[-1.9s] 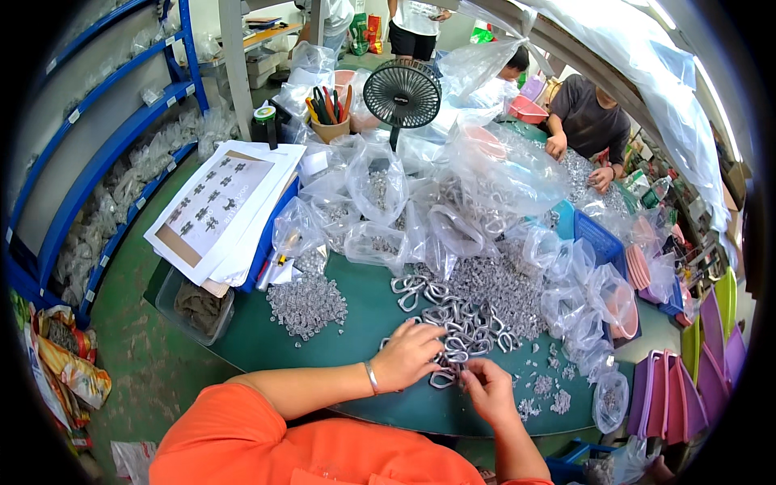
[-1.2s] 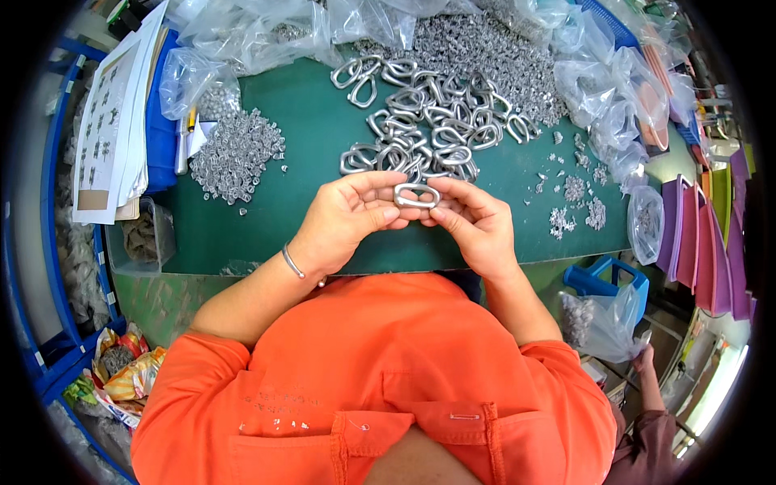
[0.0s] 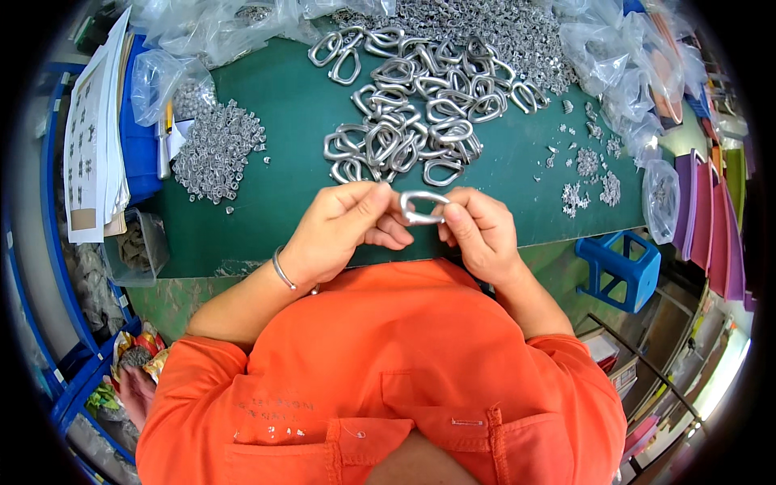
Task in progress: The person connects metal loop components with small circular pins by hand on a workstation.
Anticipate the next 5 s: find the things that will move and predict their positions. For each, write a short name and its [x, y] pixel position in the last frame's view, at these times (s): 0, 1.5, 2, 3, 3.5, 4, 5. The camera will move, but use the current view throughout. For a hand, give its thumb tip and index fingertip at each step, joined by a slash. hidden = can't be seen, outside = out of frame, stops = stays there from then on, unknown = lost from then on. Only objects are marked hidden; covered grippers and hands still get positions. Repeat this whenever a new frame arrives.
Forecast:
silver metal loop: hidden [357, 205] [362, 231] hidden hidden hidden hidden
silver metal loop: [424, 207] [414, 206] [548, 95] hidden hidden hidden hidden
silver metal loop: hidden hidden hidden [466, 145] [425, 188] [418, 192] hidden
left hand: [389, 193]/[407, 209] [384, 190]/[400, 180] [384, 195]/[394, 199] [398, 193]/[407, 196] [400, 197]/[407, 198] [400, 194]/[405, 202] [393, 188]/[401, 184]
right hand: [441, 213]/[435, 217] [440, 217]/[433, 191] [572, 116]/[568, 109] [476, 164]/[483, 156] [444, 200]/[449, 188] [432, 210]/[436, 195] [477, 158]/[483, 147]

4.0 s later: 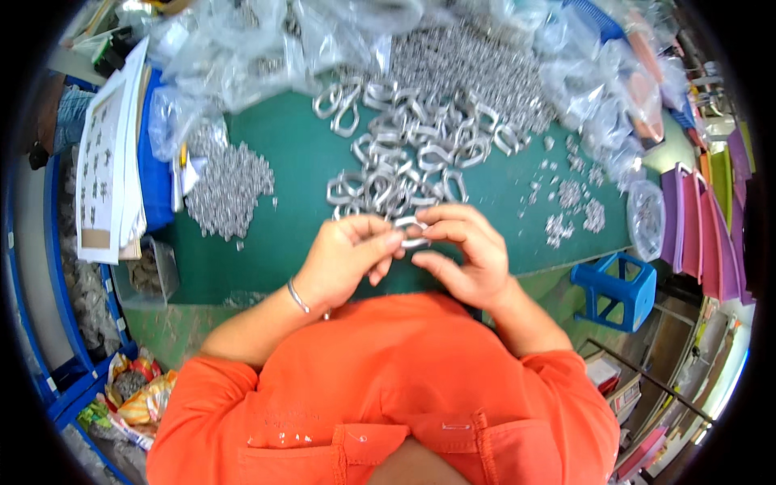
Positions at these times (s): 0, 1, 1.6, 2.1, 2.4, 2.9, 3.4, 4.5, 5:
left hand: [395, 235]/[401, 242] [389, 229]/[396, 226] [385, 232]/[390, 228] [379, 228]/[385, 225] [384, 212]/[391, 209] [400, 210]/[409, 209] [385, 215]/[393, 212] [384, 226]/[392, 227] [401, 244]/[406, 243]
right hand: [424, 248]/[427, 235] [464, 200]/[470, 190] [454, 212]/[459, 197] [500, 27]/[502, 21] outside [501, 18]/[506, 18] outside [494, 225]/[490, 215] [470, 228]/[479, 219]

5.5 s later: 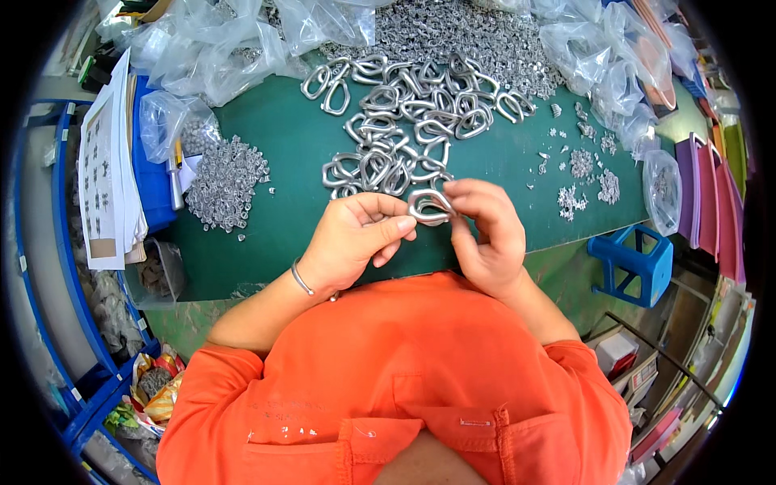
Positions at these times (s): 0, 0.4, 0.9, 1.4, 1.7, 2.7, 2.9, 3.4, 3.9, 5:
silver metal loop: hidden [360, 211] [361, 218] [370, 255] [363, 252] [372, 256] [370, 246] [370, 247] [364, 265] [370, 256]
silver metal loop: [429, 207] [420, 201] [419, 207] [390, 249] [377, 252] [377, 254] [376, 256] [374, 257] [367, 263] [373, 254]
silver metal loop: hidden hidden [443, 184] [443, 184] [445, 193] [422, 220] [423, 221] [425, 222] [367, 235] [369, 226]
left hand: [408, 221]/[412, 217] [393, 204]/[403, 194] [389, 206]/[399, 188] [390, 211]/[408, 222] [389, 220]/[396, 220] [395, 218]/[404, 204] [396, 217]/[403, 202] [395, 217]/[404, 203] [387, 217]/[393, 221] [381, 217]/[398, 193]
right hand: [459, 209]/[456, 196] [450, 210]/[442, 198] [449, 212]/[449, 186] [482, 182]/[481, 174] [458, 195]/[466, 189] [446, 230]/[447, 202] [447, 230]/[454, 198] [448, 229]/[447, 209] [442, 225]/[448, 214] [434, 231]/[440, 204]

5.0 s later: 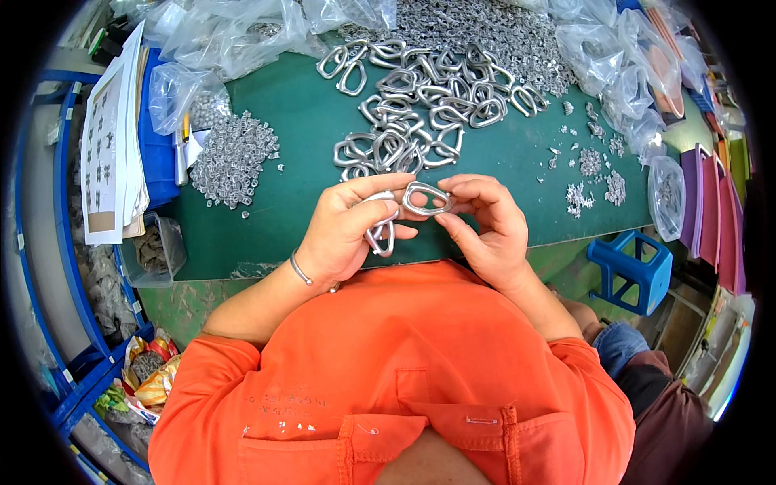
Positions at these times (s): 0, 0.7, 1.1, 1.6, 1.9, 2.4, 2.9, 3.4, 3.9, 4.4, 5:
silver metal loop: [380, 239] [375, 228] outside hidden hidden hidden hidden hidden hidden hidden hidden
silver metal loop: [383, 236] [382, 228] outside hidden hidden hidden hidden hidden hidden hidden hidden
silver metal loop: [381, 209] [383, 218] outside hidden hidden hidden hidden hidden hidden hidden hidden
silver metal loop: [426, 199] [392, 212] outside hidden hidden hidden hidden hidden hidden hidden hidden
silver metal loop: hidden [439, 154] [456, 164] [465, 163] [476, 149] [442, 172] [437, 174] [442, 181] [418, 208] [390, 220] [379, 196]
silver metal loop: hidden hidden hidden hidden hidden [451, 141] [451, 141] [451, 141] [451, 141] [446, 164] [430, 186]
left hand: [394, 199]/[411, 178] [389, 182]/[411, 181] outside outside [452, 45]/[455, 38] [418, 163]/[421, 159] [408, 166]/[414, 153] [410, 172]/[419, 157] [402, 166]/[428, 177] [407, 188]/[413, 195] [406, 196]/[410, 185]
right hand: [445, 218]/[454, 190] [459, 170]/[462, 156] [466, 174]/[468, 169] [480, 182]/[483, 176] [487, 171]/[511, 144] [474, 172]/[477, 154] [457, 188]/[458, 163] [461, 197]/[474, 158] [441, 216]/[446, 197] [451, 191]/[458, 179] [447, 198]/[471, 173]

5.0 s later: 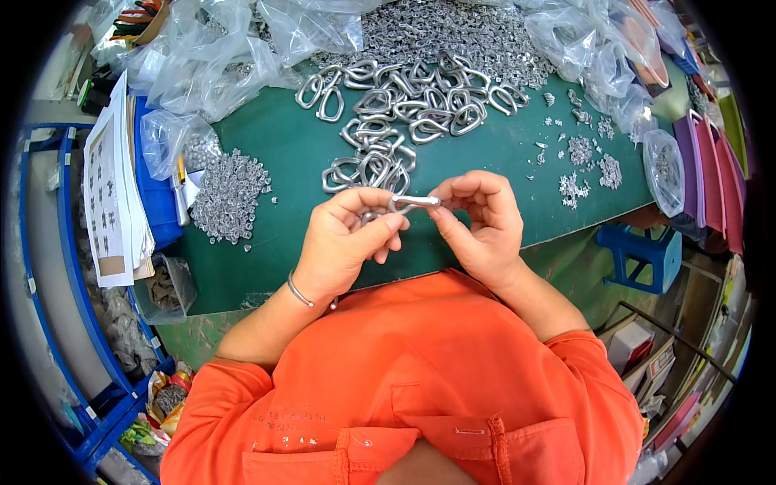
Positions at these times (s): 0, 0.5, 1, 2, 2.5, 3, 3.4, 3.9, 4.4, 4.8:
silver metal loop: [367, 218] [372, 240] [362, 227] [370, 223] [374, 221] [369, 223] [354, 216] [360, 217] [365, 254] [367, 240]
silver metal loop: [415, 202] [408, 206] [473, 31] hidden hidden hidden hidden hidden hidden hidden
silver metal loop: hidden hidden hidden hidden [439, 214] [426, 212] [416, 210] [423, 209] [370, 226] [363, 228]
silver metal loop: hidden hidden hidden hidden hidden hidden hidden hidden [404, 154] [415, 198]
left hand: [394, 215]/[397, 203] [381, 199]/[393, 203] [375, 198]/[386, 204] [398, 196]/[395, 180] [409, 214]/[409, 203] [405, 217]/[402, 202] [389, 209]/[391, 194] [391, 206]/[397, 200] [388, 209]/[393, 210] [386, 197]/[394, 195]
right hand: [434, 211]/[454, 184] [430, 216]/[434, 200] [494, 19]/[489, 16] [463, 192]/[452, 174] [448, 213]/[455, 202] [441, 224]/[443, 213] [442, 219]/[438, 210] [447, 223]/[441, 194] [420, 149]/[414, 131] [439, 186]/[429, 179]

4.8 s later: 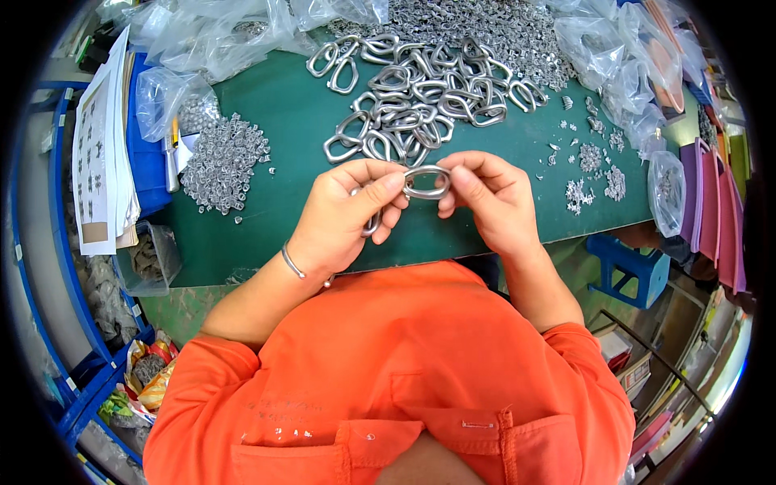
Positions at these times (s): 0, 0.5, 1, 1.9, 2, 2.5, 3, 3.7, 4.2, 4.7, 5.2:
silver metal loop: [370, 222] [368, 223] [361, 205] [363, 220] [362, 217] [366, 221] [369, 211] [365, 216] [366, 218] [365, 219] [374, 227]
silver metal loop: [367, 209] [375, 216] [363, 192] [369, 213] [368, 210] [376, 211] [371, 194] [373, 202] [373, 205] [371, 208] [381, 221]
silver metal loop: [426, 183] [424, 181] [429, 175] [381, 190] [384, 179] [386, 200] [376, 181] [379, 186] [378, 189] [375, 191] [388, 210]
silver metal loop: hidden hidden hidden [428, 136] [427, 135] [448, 163] [423, 175] [416, 180] [421, 181] [420, 181] [394, 201]
left hand: [396, 178]/[403, 177] [391, 173]/[403, 181] [393, 178]/[394, 168] [375, 171]/[398, 169] [377, 164]/[398, 161] [384, 166]/[399, 172] [402, 185]/[400, 163] [387, 179]/[399, 149] [389, 178]/[399, 153] [391, 179]/[399, 156] [393, 182]/[404, 172]
right hand: [453, 174]/[442, 165] [456, 172]/[437, 172] [451, 189]/[451, 152] [440, 144]/[447, 128] [439, 143]/[447, 126] [468, 174]/[467, 160] [462, 176]/[452, 163] [447, 200]/[461, 163] [450, 199]/[463, 161] [450, 197]/[463, 158] [432, 153]/[427, 131]

